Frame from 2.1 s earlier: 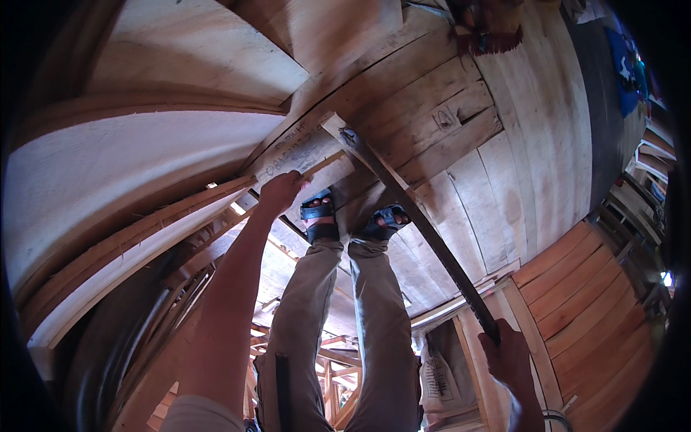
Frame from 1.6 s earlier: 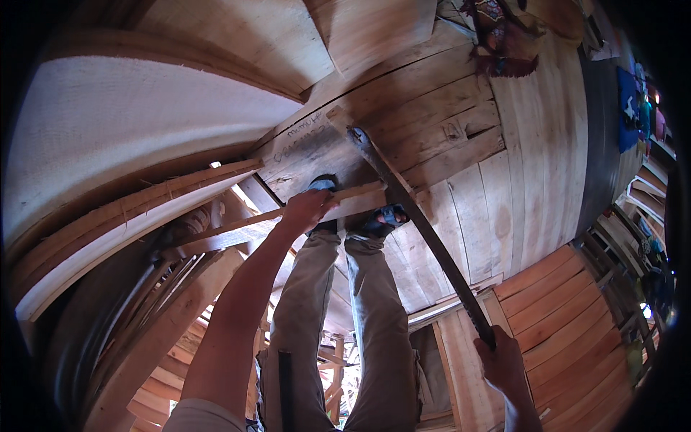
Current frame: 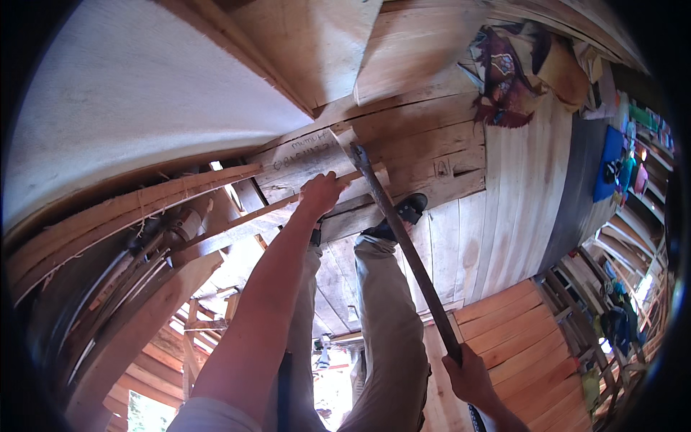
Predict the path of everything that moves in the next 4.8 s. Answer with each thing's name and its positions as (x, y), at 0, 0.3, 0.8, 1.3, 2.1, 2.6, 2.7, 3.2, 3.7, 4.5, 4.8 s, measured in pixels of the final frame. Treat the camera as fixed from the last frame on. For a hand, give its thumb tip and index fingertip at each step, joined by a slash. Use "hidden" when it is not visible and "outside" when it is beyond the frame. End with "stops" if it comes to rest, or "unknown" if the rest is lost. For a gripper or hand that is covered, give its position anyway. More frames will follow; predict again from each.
ribbed steel crowbar: (416, 265) (444, 259) (452, 249) (414, 273) (432, 257) (430, 263) (428, 263) (417, 255) (410, 244) (447, 261) (459, 257)
long narrow wooden plank: (270, 214) (272, 212) (272, 211) (259, 222) (253, 217) (256, 218) (258, 217) (268, 223) (275, 223) (259, 220) (257, 220)
left hand: (338, 183)/(338, 183) (356, 179)/(343, 176) (359, 180)/(344, 176) (347, 187)/(333, 183) (344, 183)/(328, 180) (337, 189)/(322, 183) (336, 187)/(320, 182) (333, 189)/(316, 184) (334, 187)/(315, 183) (339, 178)/(321, 174) (338, 174)/(323, 174)
right hand: (447, 357)/(457, 356) (470, 350)/(481, 347) (487, 341)/(497, 335) (440, 370)/(452, 366) (481, 357)/(492, 352) (475, 356)/(486, 350) (473, 356)/(485, 351) (462, 340)/(473, 333) (460, 320)/(469, 316) (504, 360)/(516, 354) (521, 363)/(534, 352)

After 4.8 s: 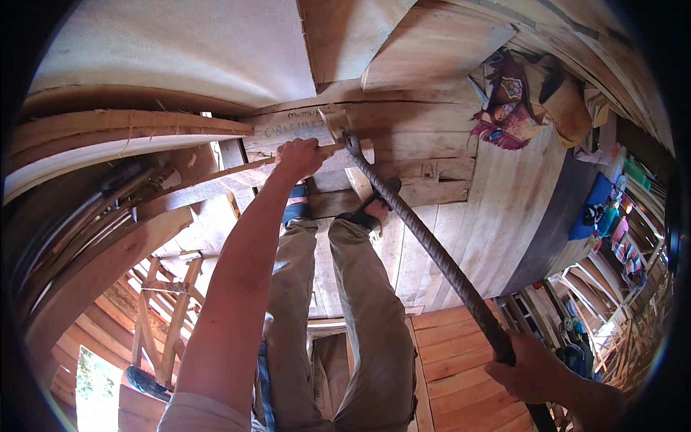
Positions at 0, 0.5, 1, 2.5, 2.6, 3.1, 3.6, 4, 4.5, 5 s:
ribbed steel crowbar: (439, 254) (421, 264) (406, 263) (381, 249) (380, 247) (375, 246) (362, 234) (356, 234) (362, 234) (369, 258)
long narrow wooden plank: (244, 175) (244, 178) (246, 180) (259, 182) stops
left hand: (330, 153)/(315, 151) (327, 156)/(311, 151) (323, 154)/(307, 151) (396, 253)/(389, 265) (399, 251)/(391, 266) (294, 174)/(292, 191) (325, 125)/(311, 138) (329, 135)/(319, 146) (332, 139)/(324, 147) (332, 150)/(320, 150)
right hand: (490, 369)/(503, 360) (456, 364)/(466, 358) (436, 354)/(446, 348) (408, 335)/(415, 328) (408, 332)/(415, 326) (405, 327)/(409, 323) (393, 320)/(400, 314) (386, 310)/(393, 305) (386, 301)/(393, 298) (395, 338)/(402, 343)

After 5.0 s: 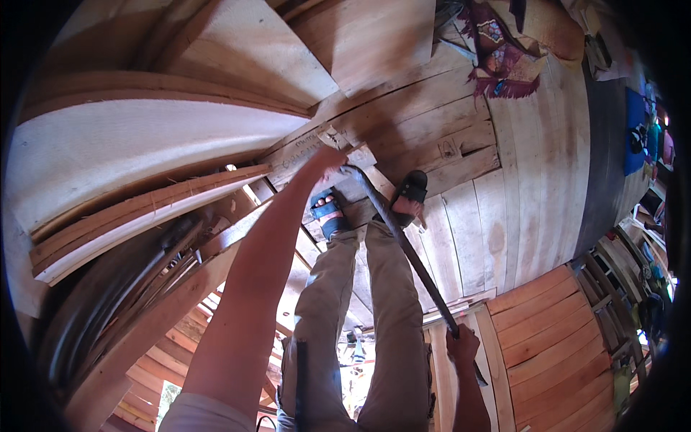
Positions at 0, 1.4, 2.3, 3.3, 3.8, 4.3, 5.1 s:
ribbed steel crowbar: (410, 254) (443, 253) (410, 328) (403, 318) (339, 273) (248, 154) (256, 119)
long narrow wooden plank: (265, 212) (298, 201) (200, 292) (226, 383) (244, 401) (262, 402) (272, 419)
left hand: (344, 163)/(334, 166) (337, 186)/(323, 171) (223, 301)/(210, 282) (237, 371)/(231, 360) (272, 391)/(271, 380) (293, 391)/(294, 381) (300, 384)/(300, 371)
right hand: (449, 330)/(457, 335) (435, 324)/(440, 331) (400, 370)/(397, 376) (396, 348)/(397, 351) (328, 295)/(326, 302) (211, 140)/(200, 142) outside/(228, 405)

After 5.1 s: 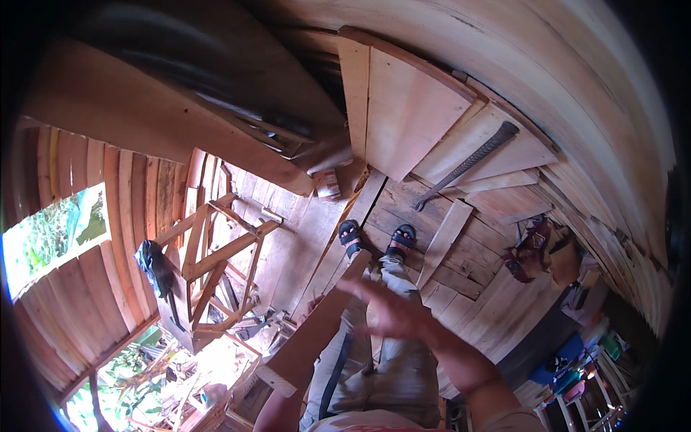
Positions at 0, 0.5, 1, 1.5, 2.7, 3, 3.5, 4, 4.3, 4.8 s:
long narrow wooden plank: (318, 322) (287, 304) (276, 289) (274, 291) (267, 292) (277, 290) (284, 278) (266, 256) (275, 252) (276, 244)
small tin can: (326, 185) (326, 185) (326, 185) (328, 160) (308, 139) stops
left hand: (342, 310)/(335, 302) (304, 309)/(302, 309) (269, 312)/(265, 310) (268, 315)/(264, 312) (275, 295)/(276, 293) (290, 296)/(284, 288) (284, 336)/(291, 343) (273, 335)/(281, 331) (294, 339)/(300, 338) (310, 366)/(316, 371)
right hand: (355, 326)/(344, 284) (356, 254)/(358, 238) (336, 199)/(332, 194) (344, 154)/(347, 153) (270, 280)/(263, 255) (252, 352)/(228, 321) (302, 308)/(316, 279) (280, 278)/(284, 251) (291, 274)/(290, 243) (296, 269)/(294, 236)

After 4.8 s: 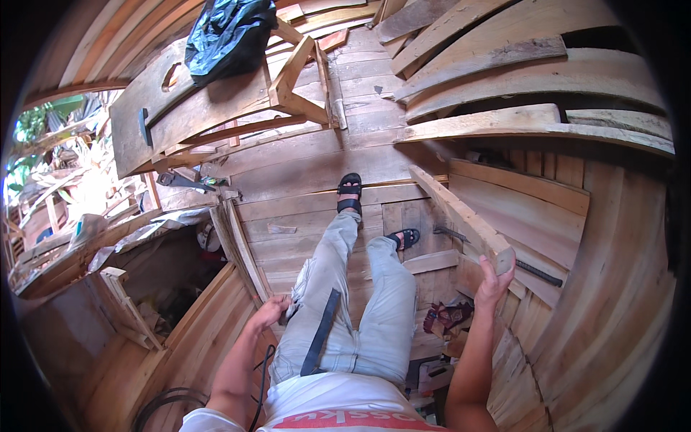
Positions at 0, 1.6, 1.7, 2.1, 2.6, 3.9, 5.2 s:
ribbed steel crowbar: (520, 265) (520, 265) (520, 265) (520, 265) (514, 260) (463, 266) (267, 174)
long narrow wooden plank: (462, 214) (415, 241) (415, 240) (403, 232) (401, 205) (390, 225) (133, 284)
left hand: (289, 300)/(292, 308) (309, 290)/(304, 290) (318, 289)/(315, 286) (361, 264)/(355, 256) (340, 223)/(332, 218) (342, 280)/(331, 263) (90, 311)/(86, 281)
right hand: (484, 259)/(500, 239) (386, 301)/(404, 274) (384, 299)/(403, 271) (398, 271)/(412, 246) (519, 269)/(520, 260) (461, 289)/(463, 289) (453, 329)/(476, 334)

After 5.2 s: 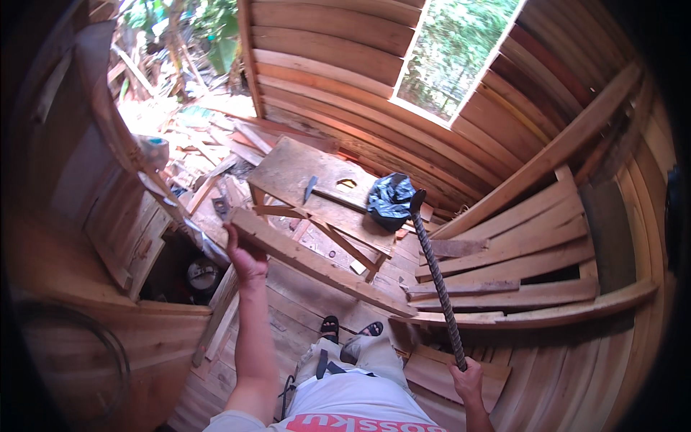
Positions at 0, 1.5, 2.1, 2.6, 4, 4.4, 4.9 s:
ribbed steel crowbar: (438, 281) (394, 181) (362, 173) (347, 194) (343, 181) (343, 188) (350, 215)
long narrow wooden plank: (318, 266) (326, 213) (330, 208) (329, 213) (321, 207) (316, 208) (315, 211)
left hand: (222, 225)/(242, 211) (284, 182)/(294, 179) (277, 192)/(290, 189) (277, 191)/(287, 187) (278, 187)/(280, 187) (281, 184)/(281, 184) (273, 187)/(275, 189)
right hand: (450, 364)/(457, 370) (460, 163)/(472, 152) (416, 151)/(422, 140) (408, 177)/(410, 172) (400, 148)/(403, 146) (400, 158)/(403, 158) (414, 207)/(415, 200)

